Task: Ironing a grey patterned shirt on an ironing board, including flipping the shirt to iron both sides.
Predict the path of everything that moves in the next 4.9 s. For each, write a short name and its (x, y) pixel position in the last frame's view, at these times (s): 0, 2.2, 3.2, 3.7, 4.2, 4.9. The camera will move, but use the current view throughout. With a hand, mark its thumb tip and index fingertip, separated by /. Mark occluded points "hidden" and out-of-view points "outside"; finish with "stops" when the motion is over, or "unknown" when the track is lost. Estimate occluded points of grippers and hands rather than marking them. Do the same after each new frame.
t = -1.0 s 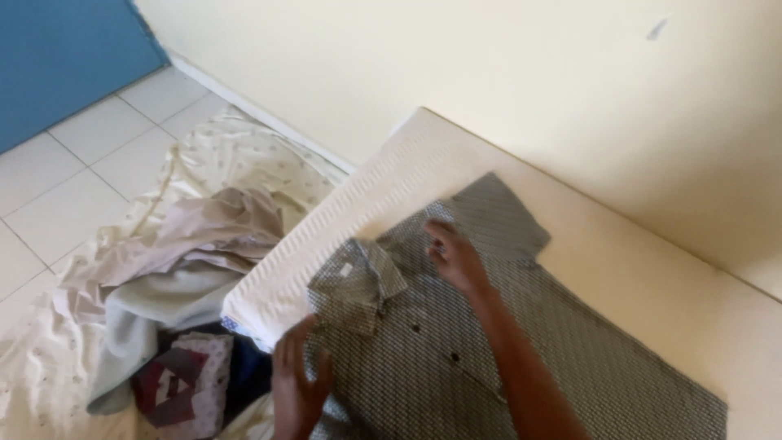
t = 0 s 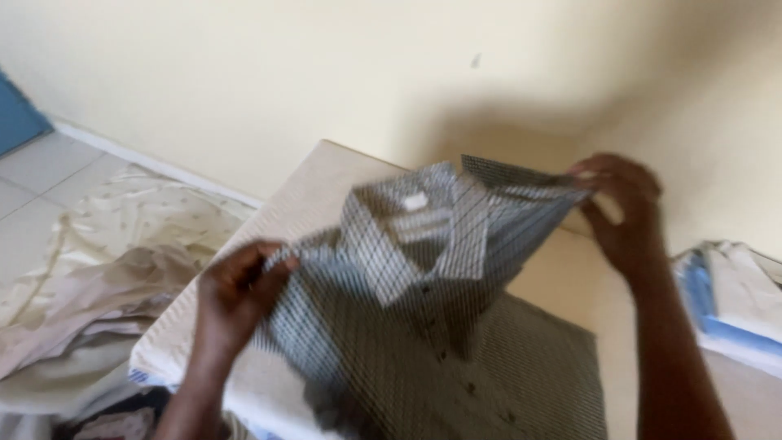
grey patterned shirt: (446, 330) (671, 313) (475, 309) (475, 309) (480, 332) (469, 329)
left hand: (293, 263)/(287, 262) (599, 128)/(612, 122) (363, 199)/(377, 193) (397, 381)/(382, 325) (325, 436)/(349, 425) outside/(418, 420)
right hand: (571, 188)/(570, 184) (638, 412)/(626, 409) (324, 345)/(325, 308) outside/(616, 434) outside outside

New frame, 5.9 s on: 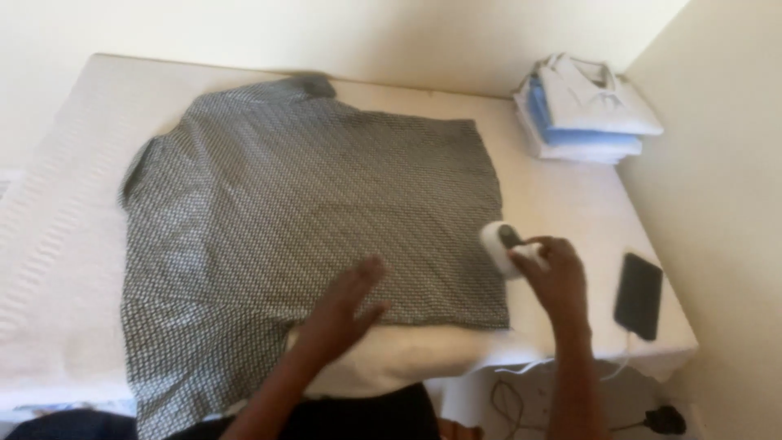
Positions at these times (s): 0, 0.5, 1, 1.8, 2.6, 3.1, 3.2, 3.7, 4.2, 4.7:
small white handheld iron: (510, 251) (423, 296) (471, 235) (471, 264) (400, 283) (340, 298) (341, 286) (293, 267) (236, 234) (178, 223)
left hand: (386, 307)/(383, 266) (335, 263)/(329, 233) (282, 257)/(269, 223) (263, 250)/(248, 218) (131, 273)/(93, 256) (135, 264)/(129, 264) (133, 264)/(127, 264) (126, 218)/(138, 235) (124, 208)/(124, 214) (123, 291)/(125, 293)
right hand: (514, 255)/(524, 249) (430, 314)/(428, 284) (466, 241)/(475, 223) (472, 278)/(471, 249) (406, 301)/(395, 270) (346, 313)/(330, 283) (342, 306)/(329, 275) (293, 286)/(282, 257) (228, 250)/(226, 217) (169, 240)/(164, 210)

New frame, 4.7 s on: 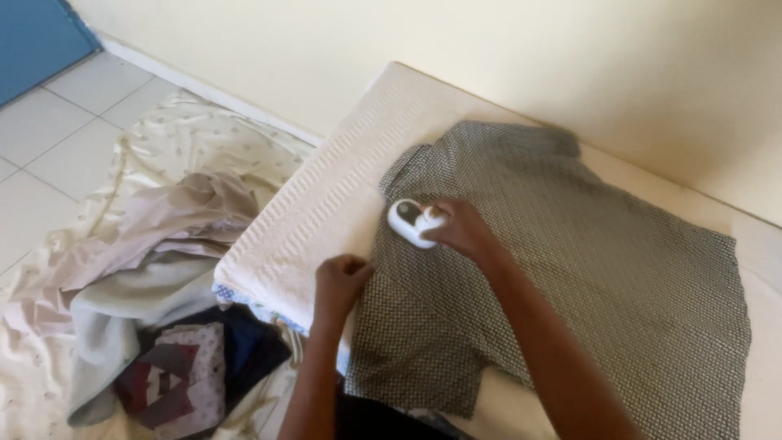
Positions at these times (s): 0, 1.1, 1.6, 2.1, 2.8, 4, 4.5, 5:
grey patterned shirt: (550, 279) (532, 261) stops
small white handheld iron: (417, 224) (548, 300) (706, 383) (720, 348) (715, 299) (716, 250) (680, 278) (664, 219)
left hand: (375, 266)/(368, 265) (363, 273)/(352, 257) (525, 234)/(516, 201) (527, 219)/(519, 192) (529, 216)/(522, 192) (523, 219)/(520, 190) (526, 218)/(520, 188) (521, 213)/(511, 182)
right hand: (420, 240)/(423, 212) (550, 322)/(558, 292) (699, 396)/(722, 382) (706, 356)/(729, 347) (704, 308)/(730, 299) (711, 259)/(740, 250) (684, 294)/(684, 270) (663, 231)/(673, 213)

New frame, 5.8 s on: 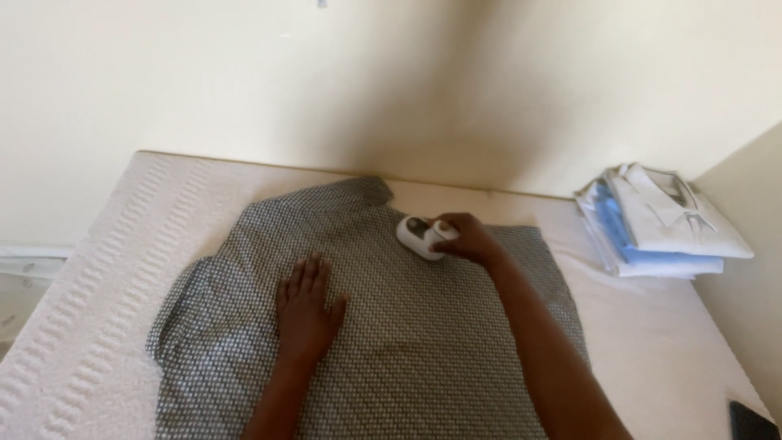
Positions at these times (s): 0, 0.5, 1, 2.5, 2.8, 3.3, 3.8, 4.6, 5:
grey patterned shirt: (376, 340) (376, 340) (376, 340) (370, 336) (374, 337) (378, 325) stops
small white handheld iron: (426, 237) (430, 275) (441, 313) (411, 302) (411, 302) (411, 302) (411, 302) (403, 301) (396, 298)
left hand: (344, 293)/(324, 259) (344, 296)/(325, 264) (346, 296)/(324, 263) (328, 297)/(324, 265) (326, 300)/(323, 267) (306, 283)/(306, 262) (295, 280)/(294, 262) (216, 273)/(210, 254) (164, 288)/(150, 295)
right hand: (434, 249)/(431, 226) (443, 288)/(435, 261) (453, 331)/(440, 297) (359, 208)/(366, 213) (351, 247)/(368, 241) (352, 167)/(353, 167) (343, 176)/(342, 140) (389, 307)/(408, 275) (385, 311)/(399, 275)

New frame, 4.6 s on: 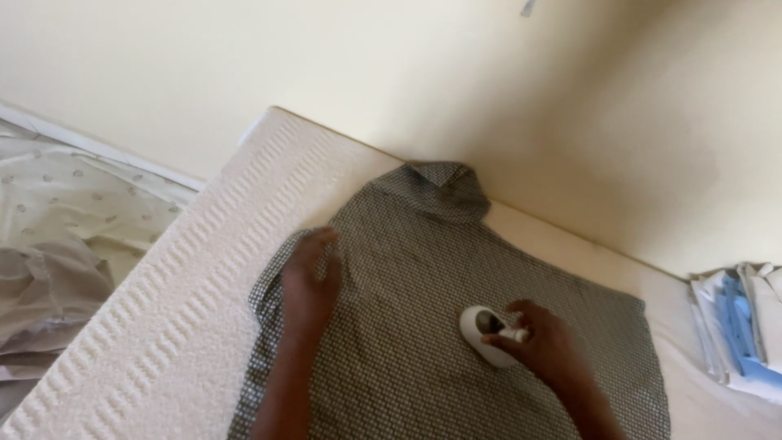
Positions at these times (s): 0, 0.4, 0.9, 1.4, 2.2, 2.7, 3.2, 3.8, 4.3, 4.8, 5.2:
grey patterned shirt: (462, 354) (460, 350) (456, 352) (455, 349) (451, 342) (450, 347) (443, 348) (439, 347) (443, 359) (441, 383) (455, 376)
small white handheld iron: (494, 336) (487, 331) (461, 278) (425, 239) (366, 222) (369, 281) (328, 263) (310, 299) (389, 335) (356, 372) (299, 378)
left hand: (334, 253)/(335, 233) (282, 251)/(264, 252) (269, 258)/(265, 261) (275, 255)/(269, 256) (266, 255)/(265, 255) (266, 257)/(265, 257) (261, 271)/(260, 256) (251, 272)/(253, 254) (253, 270)/(253, 251) (257, 368)/(224, 343) (244, 401)/(249, 408)
right hand: (484, 340)/(507, 311) (479, 342)/(496, 308) (454, 289)/(464, 256) (420, 249)/(424, 217) (356, 233)/(364, 202) (366, 300)/(367, 258) (321, 279)/(324, 241) (304, 317)/(307, 275) (382, 358)/(387, 312) (358, 399)/(355, 345) (296, 407)/(295, 351)

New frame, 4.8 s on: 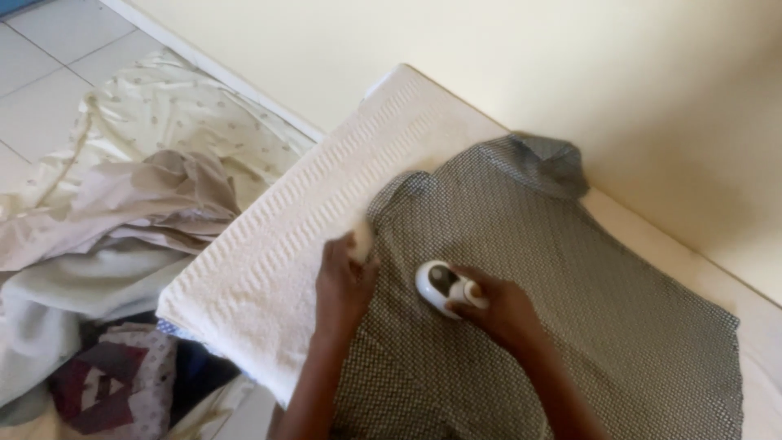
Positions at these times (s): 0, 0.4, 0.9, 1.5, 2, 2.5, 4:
grey patterned shirt: (525, 312) (531, 321) (520, 329) (512, 320) stops
small white handheld iron: (448, 290) (403, 281) (435, 333) outside outside (674, 423) (589, 241)
left hand: (376, 262)/(353, 237) (361, 284)/(360, 293) (376, 323)/(353, 304) (447, 379)/(428, 324) (526, 326)/(521, 282) (522, 279)/(515, 240) (517, 272)/(504, 226)
right hand: (450, 307)/(453, 267) (401, 298)/(404, 258) (433, 357)/(432, 309) outside/(498, 420) outside (669, 429)/(691, 411) (585, 249)/(593, 232)

